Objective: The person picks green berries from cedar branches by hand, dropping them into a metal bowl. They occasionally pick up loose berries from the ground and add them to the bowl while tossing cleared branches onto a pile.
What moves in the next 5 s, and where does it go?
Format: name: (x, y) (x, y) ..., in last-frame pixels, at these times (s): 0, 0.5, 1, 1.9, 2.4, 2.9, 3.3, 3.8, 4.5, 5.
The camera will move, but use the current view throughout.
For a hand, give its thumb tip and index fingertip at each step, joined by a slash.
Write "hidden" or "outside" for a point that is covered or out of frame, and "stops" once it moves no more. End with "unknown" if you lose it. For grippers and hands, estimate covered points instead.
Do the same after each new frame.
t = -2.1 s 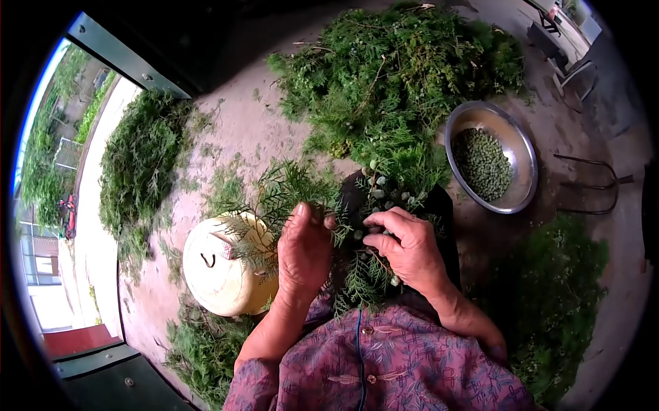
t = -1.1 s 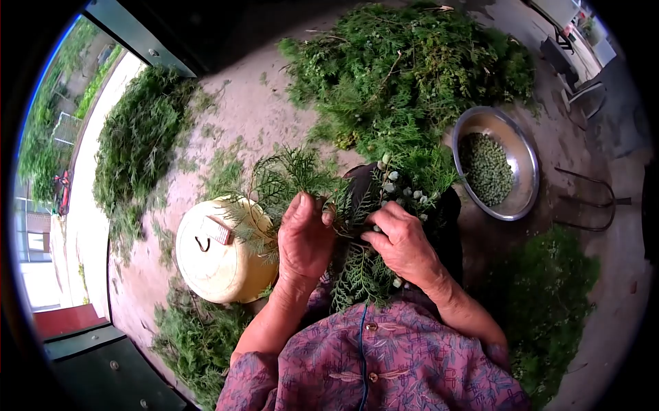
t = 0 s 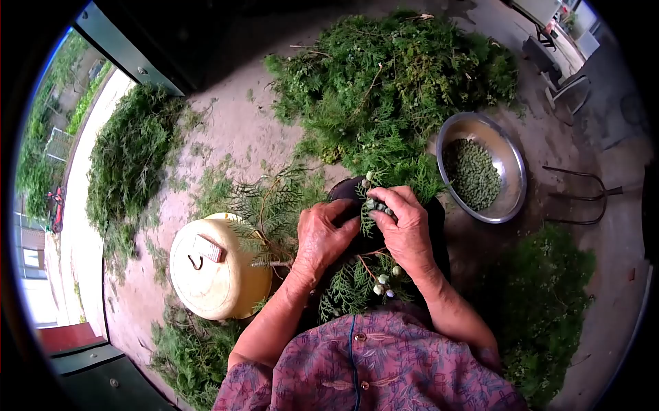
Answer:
cedar branch with berries: (358, 252) (362, 253) (351, 248) (340, 254) (346, 257) (345, 246) (351, 244) (357, 249) (365, 263) (362, 260)
handful of green berries: (379, 208) (381, 205) (379, 205) (375, 205) (377, 201) (393, 214) (385, 194) (402, 208) (413, 194) (402, 197)
left hand: (356, 220)/(350, 209) (360, 219)/(356, 211) (351, 214)/(353, 212) (350, 216)/(354, 206) (355, 210)/(362, 208) (349, 209)/(354, 210) (351, 209)/(355, 205) (360, 207)/(361, 213) (364, 217)/(365, 201) (365, 207)/(366, 207)
right hand: (377, 211)/(375, 193) (383, 204)/(379, 200) (385, 204)/(383, 199) (373, 207)/(372, 198) (358, 206)/(364, 197) (384, 193)/(383, 191) (366, 198)/(366, 189) (398, 182)/(391, 185) (410, 184)/(400, 180) (387, 196)/(384, 190)

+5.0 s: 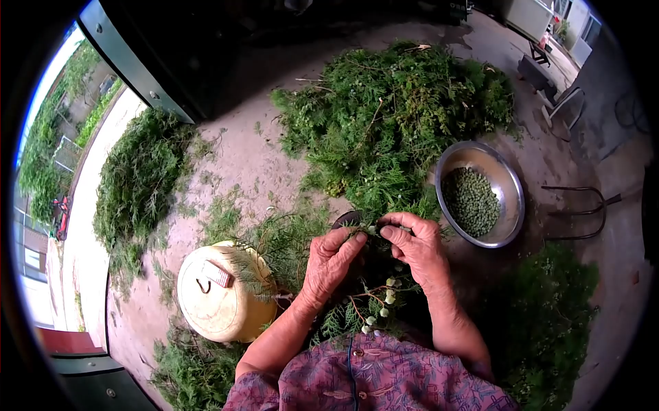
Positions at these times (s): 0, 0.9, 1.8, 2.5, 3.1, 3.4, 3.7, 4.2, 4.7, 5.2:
cedar branch with berries: (360, 286) (348, 284) (361, 289) (362, 288) (365, 283) (363, 288) (360, 288) (361, 291) (365, 290) (375, 294)
handful of green berries: (395, 230) (382, 234) (394, 234) (440, 202) (478, 174) hidden hidden hidden hidden hidden
handful of green berries: hidden hidden hidden hidden hidden hidden hidden (398, 212) (420, 214) (443, 216)
left hand: (362, 239)/(364, 239) (334, 234)/(318, 216) (363, 264)/(353, 253) (360, 262)/(353, 253) (361, 260)/(353, 250) (359, 260)/(349, 252) (354, 259)/(347, 251) (355, 261)/(348, 256) (356, 258)/(352, 252) (378, 272)/(381, 257)
right hand: (381, 230)/(380, 224) (372, 235)/(373, 224) (389, 221)/(387, 218) (367, 227)/(369, 227) (470, 171)/(478, 159) (498, 179)/(498, 161) (378, 241)/(369, 232) (389, 219)/(388, 212) (385, 238)/(391, 234) (452, 206)/(444, 204)

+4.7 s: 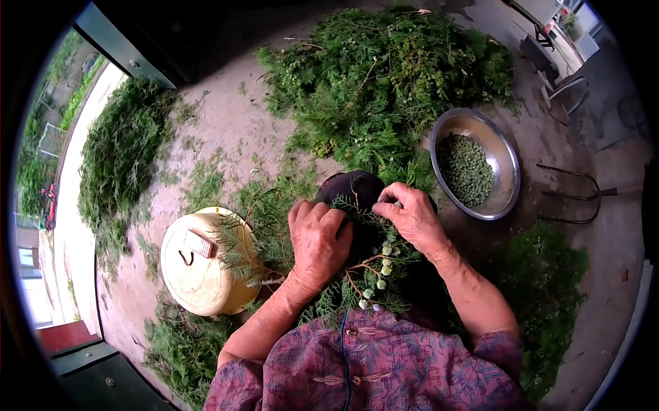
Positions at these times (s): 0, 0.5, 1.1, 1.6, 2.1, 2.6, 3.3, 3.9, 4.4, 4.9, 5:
cedar branch with berries: (358, 262) (369, 267) (374, 263) (372, 261) (364, 251) (367, 259) (365, 258) (363, 254) (356, 236) (371, 232) (376, 232)
handful of green berries: (422, 178) (449, 182) (430, 209) (416, 228) (425, 213) (413, 221) (396, 223) (409, 223) (440, 202) (458, 203) (461, 203)
left hand: (347, 226)/(343, 219) (372, 242)/(376, 225) (380, 231)/(375, 225) (375, 225)/(378, 216) (364, 218)/(359, 211) (376, 224)/(374, 212) (369, 230)/(368, 218) (363, 223)/(357, 215) (358, 220)/(334, 224) (363, 231)/(352, 223) (368, 235)/(354, 227)
right hand: (380, 204)/(388, 199) (460, 172)/(451, 169) (424, 213)/(423, 213) (400, 227)/(402, 220) (432, 203)/(428, 201) (416, 206)/(414, 208) (390, 227)/(390, 211) (406, 229)/(407, 220) (445, 188)/(439, 181) (408, 188)/(409, 194) (414, 191)/(413, 198)

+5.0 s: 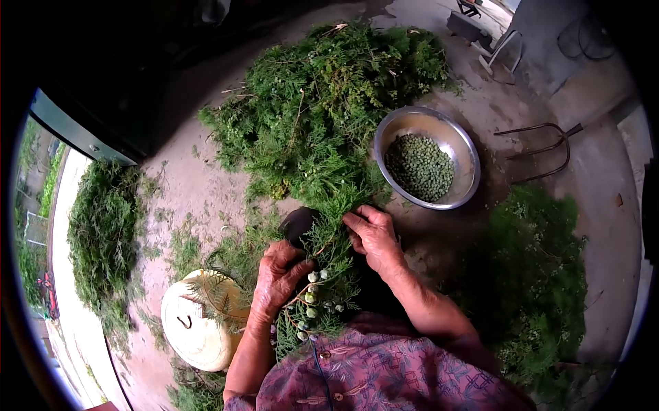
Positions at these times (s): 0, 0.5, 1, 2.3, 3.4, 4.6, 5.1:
cedar branch with berries: (319, 262) (319, 271) (298, 261) (309, 265) (250, 93) (310, 123) (310, 132)
handful of green berries: (402, 207) (421, 202) hidden hidden hidden hidden hidden
left hand: (313, 266)/(299, 262) (310, 261)/(301, 261) (281, 259)/(281, 250) (305, 260)/(303, 253) (225, 94)/(209, 75) (327, 119)/(320, 114) (329, 119)/(323, 125)
right hand: (343, 215)/(346, 221) (427, 184)/(422, 188) (495, 140)/(478, 140) (322, 244)/(337, 238) (310, 110)/(311, 113) (336, 109)/(338, 97) (348, 91)/(342, 95)

